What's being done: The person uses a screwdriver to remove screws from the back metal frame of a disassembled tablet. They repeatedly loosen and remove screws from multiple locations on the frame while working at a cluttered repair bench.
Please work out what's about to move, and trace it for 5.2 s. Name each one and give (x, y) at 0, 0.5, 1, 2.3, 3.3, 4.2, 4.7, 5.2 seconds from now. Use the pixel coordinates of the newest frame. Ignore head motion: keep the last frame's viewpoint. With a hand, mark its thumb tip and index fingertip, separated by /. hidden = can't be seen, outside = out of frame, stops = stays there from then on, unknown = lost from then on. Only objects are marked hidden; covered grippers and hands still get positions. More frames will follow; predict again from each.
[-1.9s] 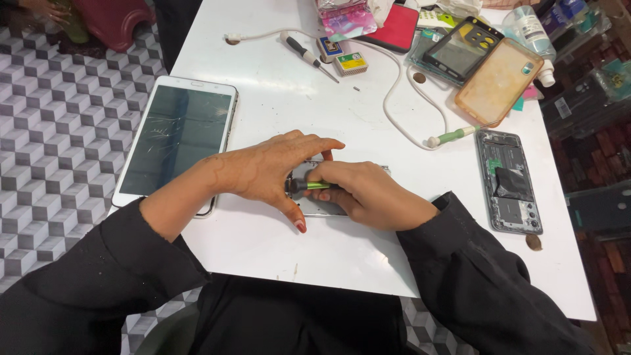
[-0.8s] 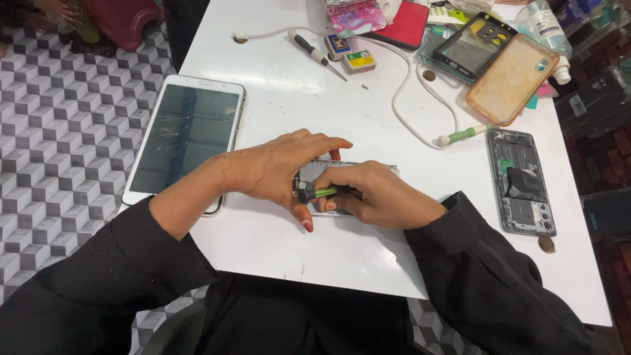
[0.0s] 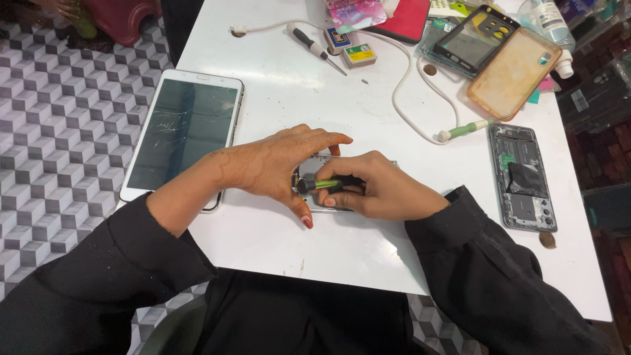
black and green screwdriver: (334, 183) (332, 182) (332, 177) (350, 149) (347, 161) (351, 156) (340, 174) (352, 162)
left hand: (303, 234)/(346, 142) (303, 234)/(346, 144) (304, 235)/(345, 141) (306, 231)/(341, 152) (306, 233)/(334, 169) (307, 230)/(344, 148) (307, 230)/(343, 158) (305, 228)/(335, 161)
right hand: (325, 208)/(318, 191) (322, 207)/(314, 187) (321, 205)/(314, 188) (340, 157)/(336, 155) (347, 164)/(364, 118) (349, 163)/(363, 113) (336, 192)/(340, 153) (333, 201)/(372, 116)

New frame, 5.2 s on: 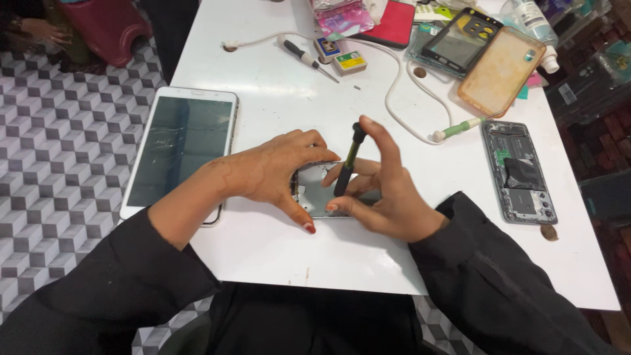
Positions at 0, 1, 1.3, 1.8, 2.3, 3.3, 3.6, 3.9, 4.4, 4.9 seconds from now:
black and green screwdriver: (348, 167) (345, 171) (343, 170) (339, 181) (331, 189) (339, 194) (339, 192) (337, 194) (338, 184) (334, 192)
left hand: (307, 235)/(332, 167) (302, 238)/(334, 171) (302, 238)/(333, 170) (302, 238)/(331, 168) (300, 239)/(330, 170) (304, 239)/(331, 171) (305, 239)/(333, 172) (304, 240)/(332, 173) (306, 237)/(341, 175) (306, 238)/(333, 189)
right hand: (333, 206)/(364, 122) (329, 202)/(365, 131) (328, 202)/(360, 129) (326, 207)/(352, 146) (332, 206)/(338, 170) (334, 216)/(360, 176) (330, 208)/(355, 167) (334, 203)/(351, 170) (332, 200)/(356, 158) (331, 212)/(354, 169)

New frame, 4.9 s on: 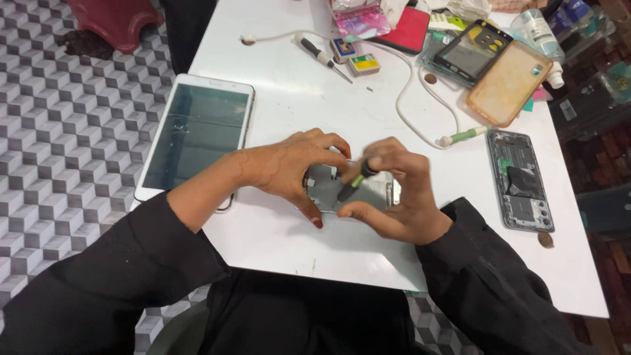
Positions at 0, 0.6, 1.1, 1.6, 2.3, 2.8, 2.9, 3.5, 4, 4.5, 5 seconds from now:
black and green screwdriver: (353, 184) (355, 180) (355, 184) (350, 187) (350, 186) (351, 184) (348, 184) (356, 180) (406, 124) (372, 158) (359, 176)
left hand: (316, 229)/(344, 183) (279, 115)/(301, 92) (265, 121)/(289, 101) (270, 118)/(287, 113) (280, 117)/(291, 111) (313, 107)/(310, 103) (314, 107)/(311, 105) (314, 101)/(306, 102) (333, 135)/(329, 131) (336, 150)/(340, 148) (332, 167)/(336, 160)
right hand: (346, 204)/(376, 163) (352, 193)/(379, 163) (356, 189)/(379, 165) (338, 198)/(364, 167) (342, 196)/(369, 164) (346, 199)/(371, 162) (351, 195)/(372, 162) (358, 180)/(386, 156) (403, 136)/(418, 111) (360, 156)/(354, 141) (362, 162)/(352, 159)

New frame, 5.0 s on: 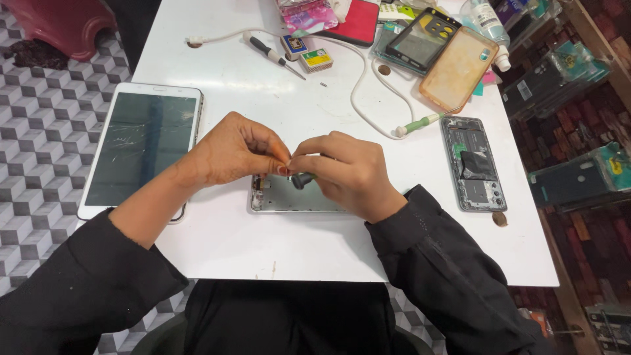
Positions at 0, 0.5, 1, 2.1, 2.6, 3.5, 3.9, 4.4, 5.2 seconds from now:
black and green screwdriver: (307, 178) (334, 143) (346, 145) (346, 144) (347, 144) (361, 106) (361, 112) (354, 119) (353, 122)
left hand: (285, 171)/(289, 164) (282, 168)/(307, 139) (290, 190)/(291, 161) (292, 192)/(288, 165) (293, 192)/(289, 165) (238, 113)/(248, 103) (264, 128)/(254, 107) (286, 228)/(306, 176) (270, 208)/(294, 188)
right hand: (310, 165)/(296, 162) (326, 140)/(318, 129) (335, 157)/(333, 150) (329, 163)/(333, 157) (335, 158)/(331, 155) (365, 93)/(391, 74) (365, 96)/(389, 80) (356, 107)/(378, 89) (354, 113)/(375, 90)

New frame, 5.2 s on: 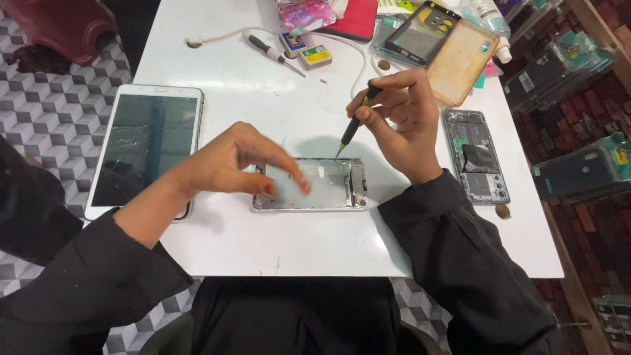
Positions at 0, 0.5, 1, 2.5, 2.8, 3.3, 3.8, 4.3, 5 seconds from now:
black and green screwdriver: (358, 118) (359, 118) (354, 118) (355, 126) (354, 123) (347, 119) (350, 115) (312, 131) (346, 91)
silver metal device frame: (310, 184) (310, 184) (310, 182) (308, 183) (310, 182) (309, 179) (305, 180) (299, 135) (293, 167)
left hand: (276, 206)/(300, 186) (297, 213)/(317, 171) (295, 214)/(303, 188) (294, 216)/(302, 184) (295, 216)/(303, 184) (295, 214)/(302, 182) (297, 213)/(303, 178) (299, 223)/(314, 196) (294, 207)/(295, 140)
right hand: (358, 109)/(380, 85) (358, 110)/(379, 88) (358, 110)/(377, 91) (353, 120)/(393, 101) (358, 119)/(389, 106) (356, 118)/(376, 96) (340, 123)/(374, 91) (308, 138)/(343, 123) (341, 103)/(359, 49)

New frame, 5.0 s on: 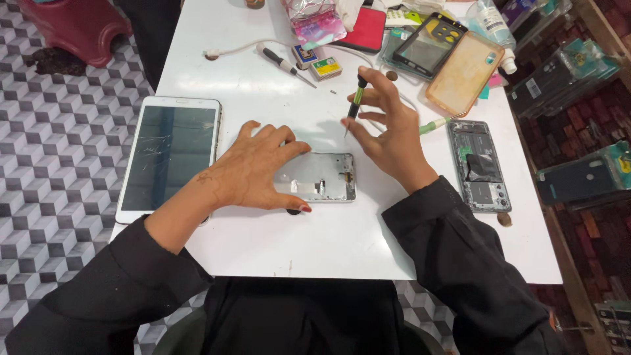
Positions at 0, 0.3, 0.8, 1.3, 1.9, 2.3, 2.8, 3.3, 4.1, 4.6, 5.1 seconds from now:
black and green screwdriver: (354, 107) (349, 122) (338, 133) (330, 142) (329, 146) (331, 144) (334, 144) (335, 138) stops
silver metal device frame: (304, 177) (303, 187) (305, 189) (304, 189) stops
left hand: (304, 215)/(305, 152) (302, 227)/(310, 163) (301, 229)/(309, 166) (299, 228)/(313, 168) (299, 227)/(315, 165) (299, 229)/(315, 170) (298, 229)/(313, 177) stops
right hand: (349, 118)/(367, 71) (334, 140)/(365, 82) (328, 154)/(349, 99) (334, 147)/(342, 118) (321, 160)/(336, 127) (338, 150)/(340, 119) (340, 150)/(346, 115) (336, 146)/(349, 103) (335, 148)/(348, 107) (340, 141)/(351, 104) (342, 141)/(351, 104)

